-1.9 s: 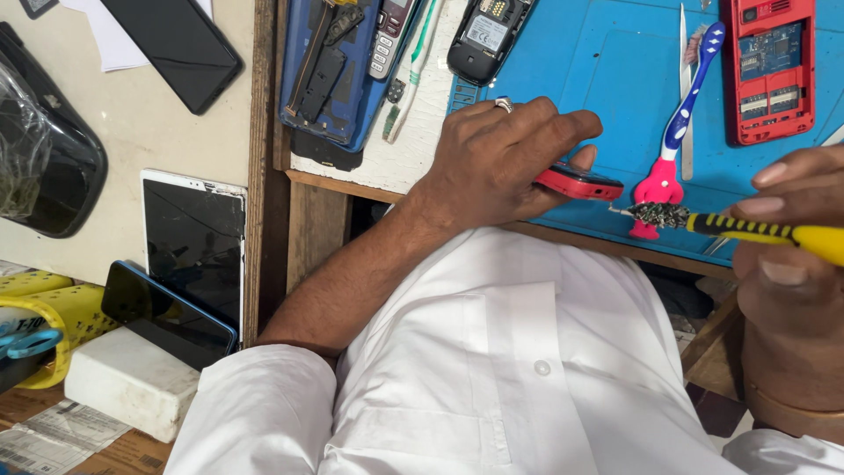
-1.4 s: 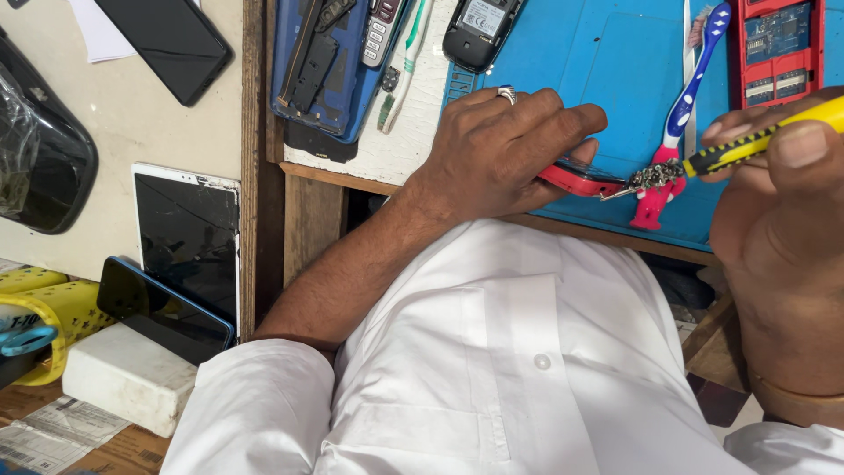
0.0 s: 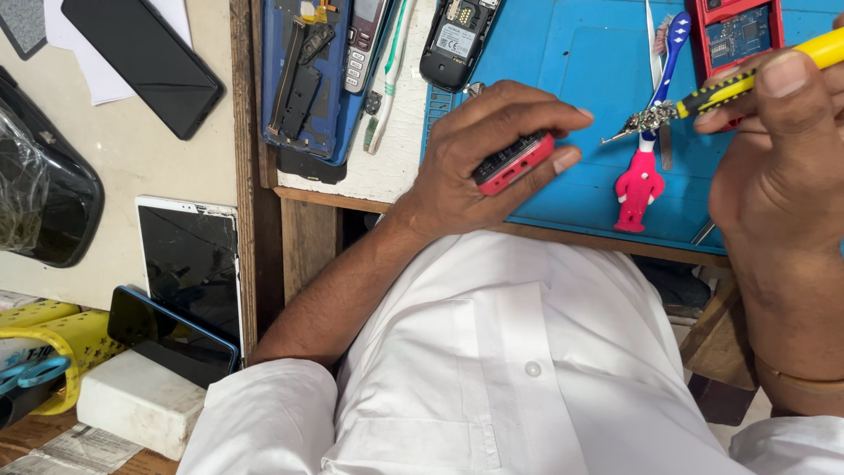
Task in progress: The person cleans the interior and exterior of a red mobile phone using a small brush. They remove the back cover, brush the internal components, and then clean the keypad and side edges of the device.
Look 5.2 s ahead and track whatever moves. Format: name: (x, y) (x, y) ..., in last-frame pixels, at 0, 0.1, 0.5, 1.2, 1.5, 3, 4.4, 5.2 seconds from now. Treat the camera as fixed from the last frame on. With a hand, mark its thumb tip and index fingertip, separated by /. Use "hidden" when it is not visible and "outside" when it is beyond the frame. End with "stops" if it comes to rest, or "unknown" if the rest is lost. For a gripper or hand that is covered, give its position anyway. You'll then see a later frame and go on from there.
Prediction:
red keypad mobile phone: (513, 161) (517, 170) (517, 170) (485, 132) (489, 132) (539, 164) (545, 165) (523, 157)
yellow and black screwdriver: (752, 82) (745, 84) (736, 91) (741, 161) (724, 189) (737, 219) (707, 218) (748, 155)
left hand: (575, 160)/(581, 127) (579, 167)/(587, 132) (583, 172)/(583, 139) (540, 139)/(549, 130) (538, 142)/(548, 136) (578, 153)/(570, 119) (573, 162)/(570, 117) (571, 148)/(561, 117)
right hand: (780, 88)/(773, 83) (772, 90)/(781, 65) (754, 102)/(788, 64) (713, 173)/(730, 148) (676, 184)/(731, 155) (732, 260)/(724, 238) (671, 228)/(709, 195) (774, 166)/(761, 163)

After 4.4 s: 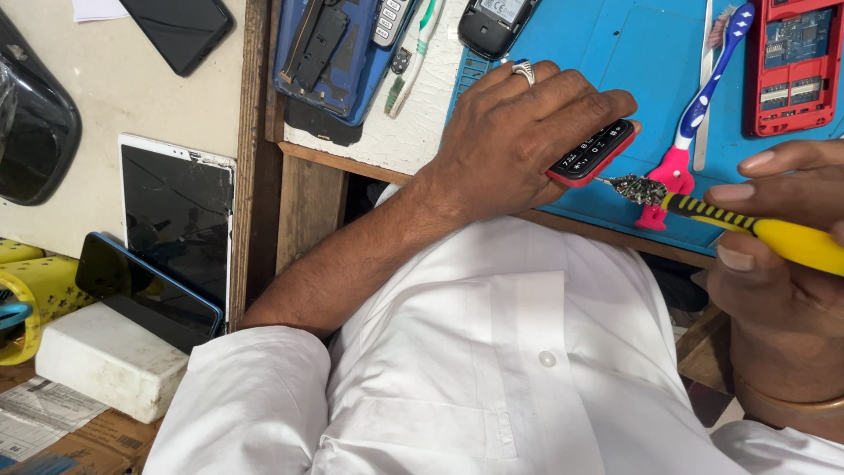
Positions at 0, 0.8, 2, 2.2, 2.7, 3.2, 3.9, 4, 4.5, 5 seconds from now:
red keypad mobile phone: (587, 153) (570, 141) (531, 112) (522, 127) (570, 110) (597, 101) (585, 29) (573, 45) (565, 95) (551, 79)
yellow and black screwdriver: (758, 227) (789, 169) (779, 114) (782, 114) (775, 123) (822, 113) (836, 109) (828, 112) (785, 127) (772, 127)
left hand: (615, 153)/(627, 104) (624, 137)/(622, 101) (595, 119)/(599, 85) (592, 123)/(596, 88) (614, 124)/(610, 78) (625, 172)/(622, 35) (556, 76)/(593, 10) (563, 71)/(578, 11) (541, 10)/(549, 20) outside/(543, 14)
right hand: (718, 234)/(763, 204) (816, 182)/(800, 178) (827, 128)/(785, 137) (825, 131)/(787, 137) (817, 138)/(784, 137) outside/(814, 130) outside/(839, 117) outside/(841, 117) (832, 139)/(828, 107) (783, 139)/(808, 110)

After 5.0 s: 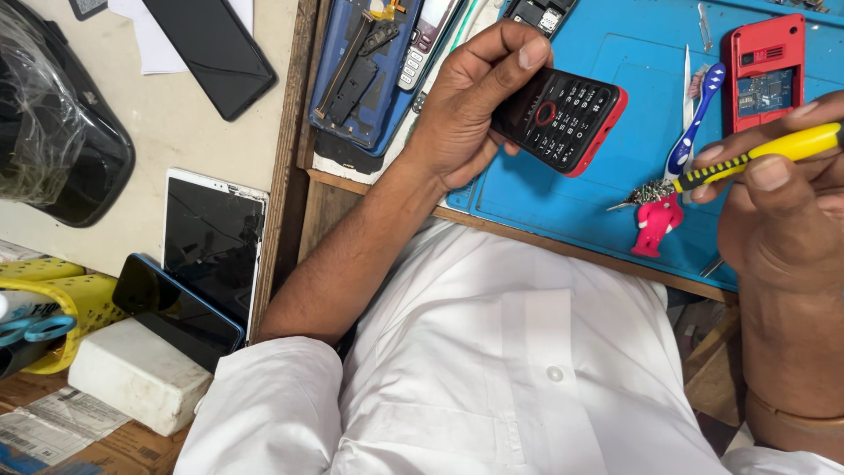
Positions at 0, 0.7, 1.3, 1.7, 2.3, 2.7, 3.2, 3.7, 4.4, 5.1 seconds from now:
red keypad mobile phone: (551, 115) (593, 119) (598, 122) (587, 114) (583, 109) (564, 81) (580, 159) (581, 151) (581, 181) (599, 177)
yellow and black screwdriver: (752, 160) (720, 169) (736, 187) (715, 189) (708, 188) (702, 166) (720, 155) (776, 134) (815, 125) (830, 186)
left hand: (528, 50)/(544, 63) (549, 85)/(576, 69) (575, 106)/(589, 100) (568, 96)/(572, 86) (566, 91)/(574, 41) (522, 45)/(539, 22) (593, 163)/(579, 121) (616, 161)/(602, 127) (551, 219)/(603, 168) (586, 204)/(632, 132)
right hand: (761, 170)/(783, 145) (689, 174)/(731, 132) (675, 158)/(671, 132) (649, 163)/(658, 147) (647, 164)/(654, 144) (667, 160)/(700, 113) (684, 157)/(694, 133) (779, 143)/(772, 120) outside/(807, 127) outside/(841, 180)

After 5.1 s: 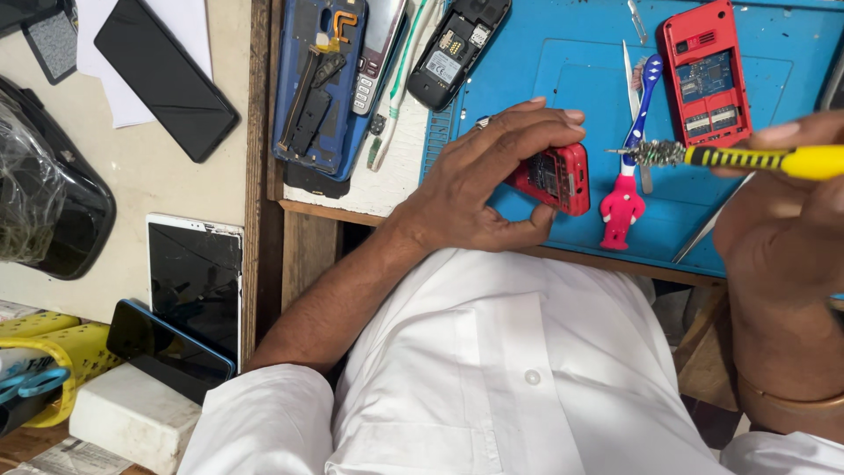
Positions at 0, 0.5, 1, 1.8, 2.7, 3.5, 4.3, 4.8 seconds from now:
red keypad mobile phone: (551, 177) (552, 180) (557, 183) (549, 145) (557, 116) (528, 145) (522, 162) (546, 142)
yellow and black screwdriver: (772, 161) (747, 199) (741, 219) (775, 170) (714, 129) (780, 125) (760, 126) (746, 132)
left hand: (545, 204)/(572, 131) (543, 202)/(574, 143) (544, 200)/(576, 144) (546, 173)/(564, 97) (576, 181)/(568, 143) (541, 171)/(543, 105) (555, 157)/(515, 148) (560, 167)/(555, 108)
right hand: (834, 199)/(783, 153) (809, 237)/(800, 184) (788, 259)/(796, 205) (841, 185)/(791, 149) (763, 130)/(755, 109) (809, 127)/(788, 111) (793, 132)/(764, 124) (788, 126)/(755, 121)

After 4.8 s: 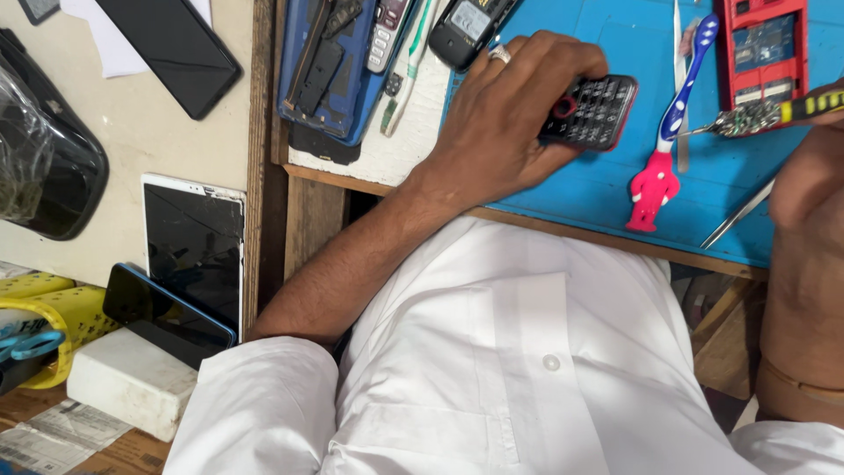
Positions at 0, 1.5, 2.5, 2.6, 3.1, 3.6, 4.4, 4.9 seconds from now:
red keypad mobile phone: (580, 111) (551, 31) (569, 107) (566, 96) (540, 75) (527, 48) (550, 51) (543, 52)
yellow and black screwdriver: (802, 108) outside (839, 76) (840, 76) (834, 81) (824, 79) (807, 79) (804, 85)
left hand: (593, 140)/(596, 70) (556, 20)/outside (593, 140)/(583, 84) (602, 142)/(582, 67) (594, 98)/outside (516, 20)/outside (531, 49)/outside (548, 64)/outside
right hand: outside/(813, 97) outside/(840, 115) outside/(826, 114) outside/(823, 114) outside/(818, 119) outside/(817, 114) outside/(811, 110) outside/(805, 106)

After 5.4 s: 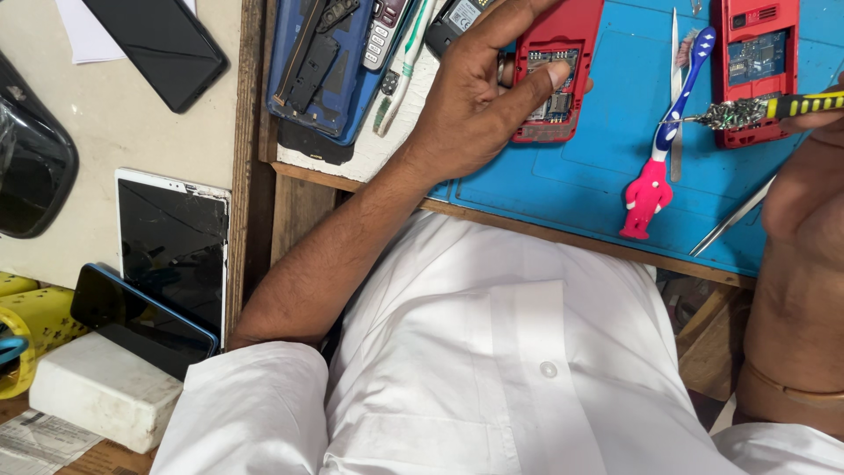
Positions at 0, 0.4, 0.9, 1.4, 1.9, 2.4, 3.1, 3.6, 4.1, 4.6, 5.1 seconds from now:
red keypad mobile phone: (554, 61) (559, 58) (576, 53) (573, 63) (575, 63) (582, 67) (584, 69) (584, 65) (578, 66) (580, 62) (652, 41)
yellow and black screwdriver: (796, 106) (793, 97) (768, 89) (752, 94) (740, 94) (762, 104) (767, 122) (766, 128) (792, 109) (755, 90) outside
left hand: (554, 70)/outside (573, 74)/(581, 15) (598, 134)/(609, 91) (597, 122)/(604, 102) (594, 117)/(601, 104) (596, 120)/(605, 103) (599, 118)/(605, 103) (601, 131)/(608, 95) (597, 126)/(604, 94) (601, 120)/(603, 90) (661, 114)/(678, 70)
right hand: outside/(799, 118) outside/(800, 112) outside/(786, 108) (840, 155)/(771, 103) (820, 156)/(772, 101) (819, 134)/(790, 107) (804, 139)/(807, 115) (810, 150)/(807, 119) (834, 152)/(802, 119) (817, 141)/(773, 114) outside

